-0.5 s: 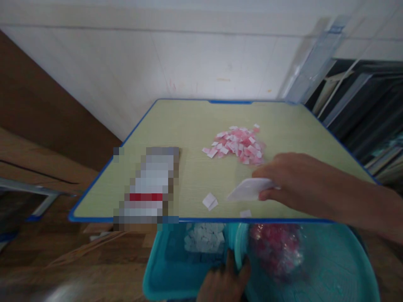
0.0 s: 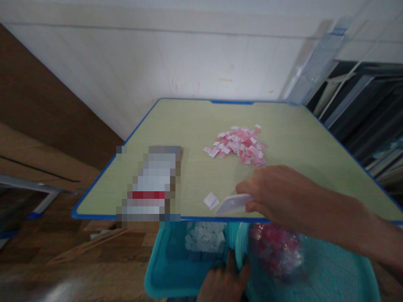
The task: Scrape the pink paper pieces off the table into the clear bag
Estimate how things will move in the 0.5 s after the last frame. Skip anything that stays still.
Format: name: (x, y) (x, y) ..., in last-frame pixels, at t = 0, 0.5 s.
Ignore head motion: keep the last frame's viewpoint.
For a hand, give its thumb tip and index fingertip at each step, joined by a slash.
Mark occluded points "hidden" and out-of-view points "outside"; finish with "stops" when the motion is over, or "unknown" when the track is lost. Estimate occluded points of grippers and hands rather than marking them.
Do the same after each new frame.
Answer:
white paper sheet scraper: (237, 203) (250, 176)
right hand: (246, 203)/(251, 208) (242, 176)/(238, 164)

